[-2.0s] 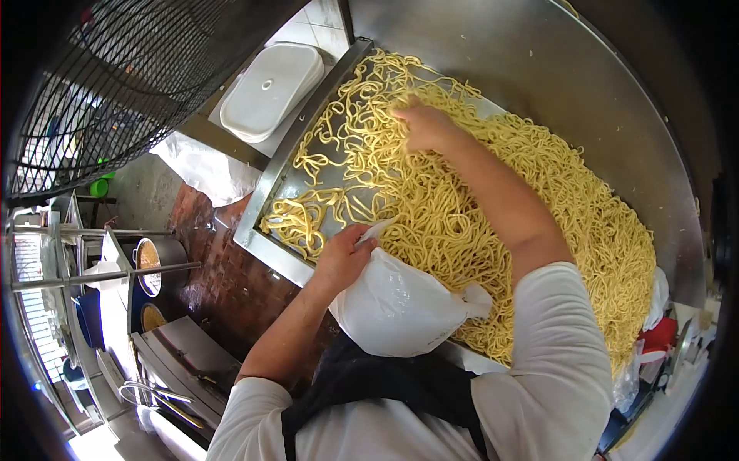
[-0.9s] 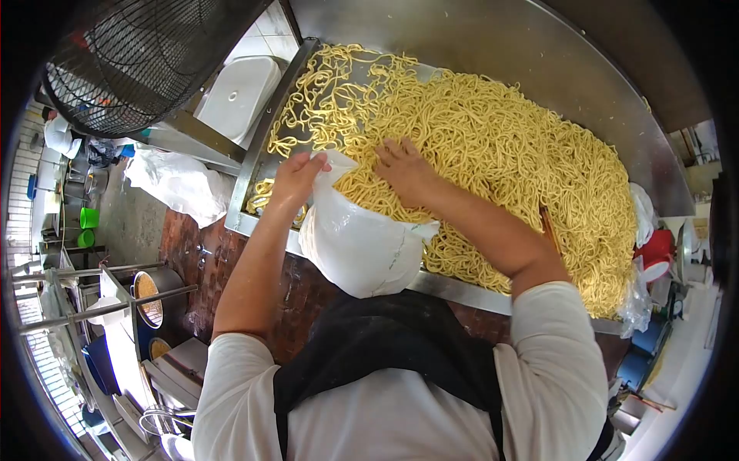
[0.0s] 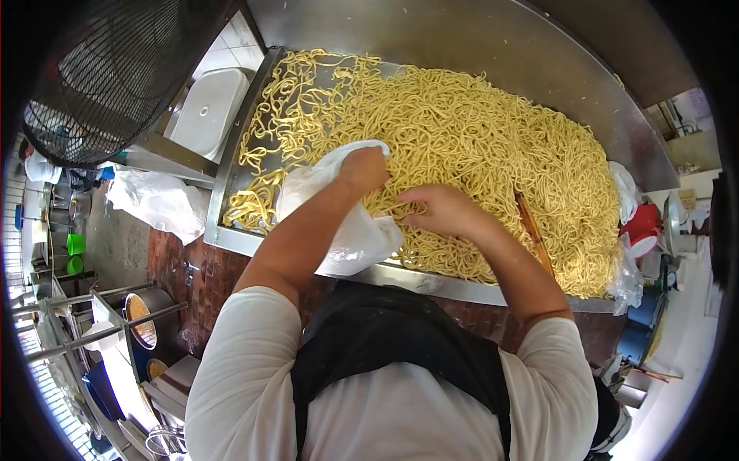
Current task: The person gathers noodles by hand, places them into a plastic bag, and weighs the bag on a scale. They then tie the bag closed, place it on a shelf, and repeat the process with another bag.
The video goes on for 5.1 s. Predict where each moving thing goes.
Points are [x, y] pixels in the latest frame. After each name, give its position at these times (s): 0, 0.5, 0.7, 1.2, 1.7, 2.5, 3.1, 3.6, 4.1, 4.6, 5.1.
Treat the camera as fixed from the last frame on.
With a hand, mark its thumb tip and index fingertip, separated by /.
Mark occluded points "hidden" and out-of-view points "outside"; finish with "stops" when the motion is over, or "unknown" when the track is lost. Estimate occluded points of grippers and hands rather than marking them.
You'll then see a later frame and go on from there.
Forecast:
white plastic bag: [344, 225] [333, 242] [329, 243] [330, 236] [321, 241] [310, 248] [311, 203] [325, 249] [311, 240] [302, 242] [295, 242]
portion of yellow noodles: [387, 205] [367, 178] [369, 196] [344, 199] [345, 188] [329, 208] [337, 213] [345, 219] [325, 227] [304, 225] [299, 226]
left hand: [384, 176]/[374, 165] [342, 178]/[344, 144] [305, 216]/[315, 190] [321, 225]/[321, 202] [320, 223]/[323, 192] [304, 193]/[305, 171] [368, 215]/[366, 199] [336, 219]/[359, 179] [286, 224]/[290, 213] [262, 232]/[254, 235] [258, 230]/[260, 211]
right hand: [414, 231]/[403, 208] [455, 97]/[465, 83] [568, 81]/[576, 75] [406, 100]/[401, 79] outside [343, 215]/[349, 200] [291, 264]/[284, 255] [404, 112]/[402, 97] [564, 110]/[562, 106] [522, 122]/[517, 101] [348, 235]/[349, 202]

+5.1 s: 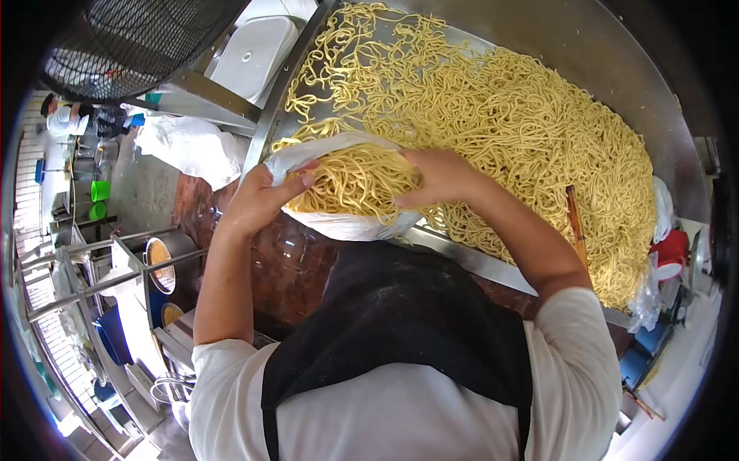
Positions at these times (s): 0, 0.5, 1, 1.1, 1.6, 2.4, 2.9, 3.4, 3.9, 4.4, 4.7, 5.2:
white plastic bag: [346, 198] [376, 250] [381, 173] [383, 172] [423, 210] [368, 197] [364, 202] [387, 211] [405, 208] [379, 203] [372, 205] [382, 203]
portion of yellow noodles: [352, 181] [383, 198] [410, 214] [420, 209] [435, 194] [368, 185] [367, 184] [391, 197] [422, 194] [384, 191] [372, 181] [382, 185]
left hand: [309, 181]/[311, 161] [329, 218]/[433, 95] [444, 184]/[433, 164] [451, 183]/[446, 164] [483, 165]/[481, 152] [336, 190]/[331, 182] [309, 175]/[321, 162] [371, 196]/[387, 146] [441, 136]/[436, 143] [335, 180]/[352, 158] [323, 176]/[344, 148] [290, 149]/[361, 134]
right hand: [403, 198]/[406, 163] [318, 179]/[314, 158] [447, 208]/[436, 194] [485, 221]/[477, 203] [472, 154]/[473, 110] [586, 134]/[590, 122] [401, 170]/[401, 150] [496, 150]/[487, 136] [446, 152]/[446, 121] [459, 181]/[461, 187] [396, 179]/[391, 155] [440, 235]/[454, 226]

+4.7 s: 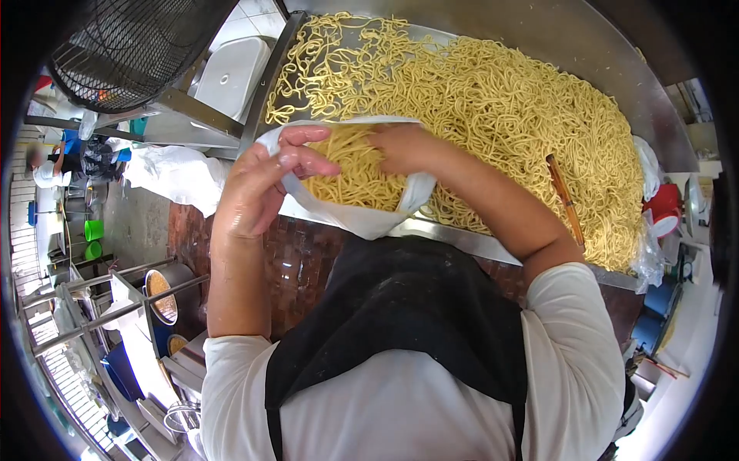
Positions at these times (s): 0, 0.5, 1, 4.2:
left hand: [303, 152]/[321, 134] [271, 126]/[333, 113] [270, 154]/[317, 105] unknown
right hand: [376, 168]/[369, 147] [427, 215]/[439, 206] [406, 178]/[429, 157] unknown

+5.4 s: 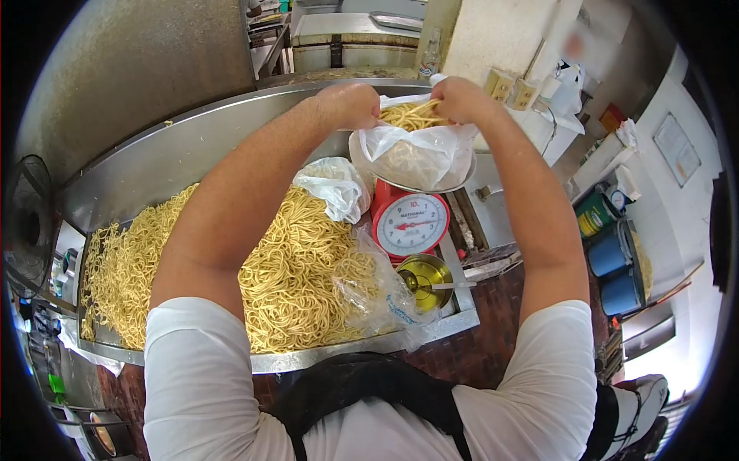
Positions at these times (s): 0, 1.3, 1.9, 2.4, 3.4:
handful of yellow noodle strands: hidden [361, 71] [306, 120] [261, 170] [323, 59]

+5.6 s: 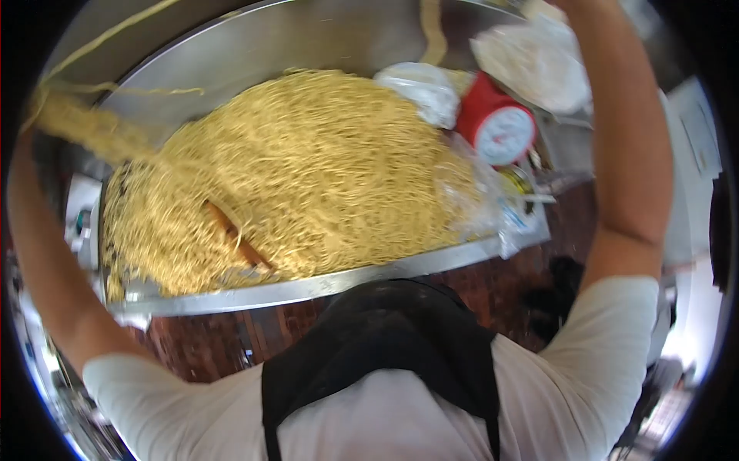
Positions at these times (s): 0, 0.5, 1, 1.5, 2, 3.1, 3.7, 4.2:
white plastic bag: [531, 67] [499, 50] [534, 65] [566, 64] [574, 32] [316, 279] [332, 270] [331, 275]
right hand: outside outside [588, 45]/[598, 36] [615, 24]/[604, 31] unknown

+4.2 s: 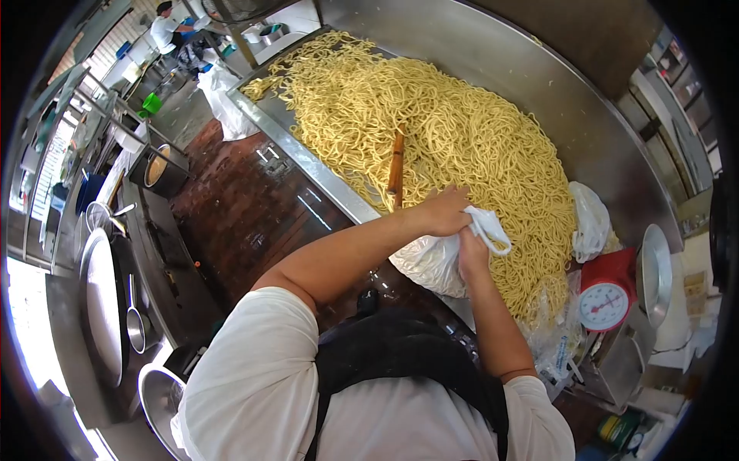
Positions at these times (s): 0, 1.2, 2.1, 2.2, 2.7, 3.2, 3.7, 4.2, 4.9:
left hand: [468, 219]/[468, 193] [454, 248]/[462, 223] [453, 246]/[463, 223] [460, 254]/[465, 225] [459, 253]/[448, 262] [446, 241]/[449, 235] [440, 239]/[442, 233] [455, 248]/[445, 256] [451, 238]/[441, 241]
right hand: [464, 220]/[459, 209] [462, 238]/[443, 242] [461, 246]/[447, 247] [460, 252]/[451, 232] [442, 264]/[442, 269] [469, 230]/[464, 238] [451, 233]/[460, 212] [458, 248]/[459, 244] [452, 256]/[448, 259]

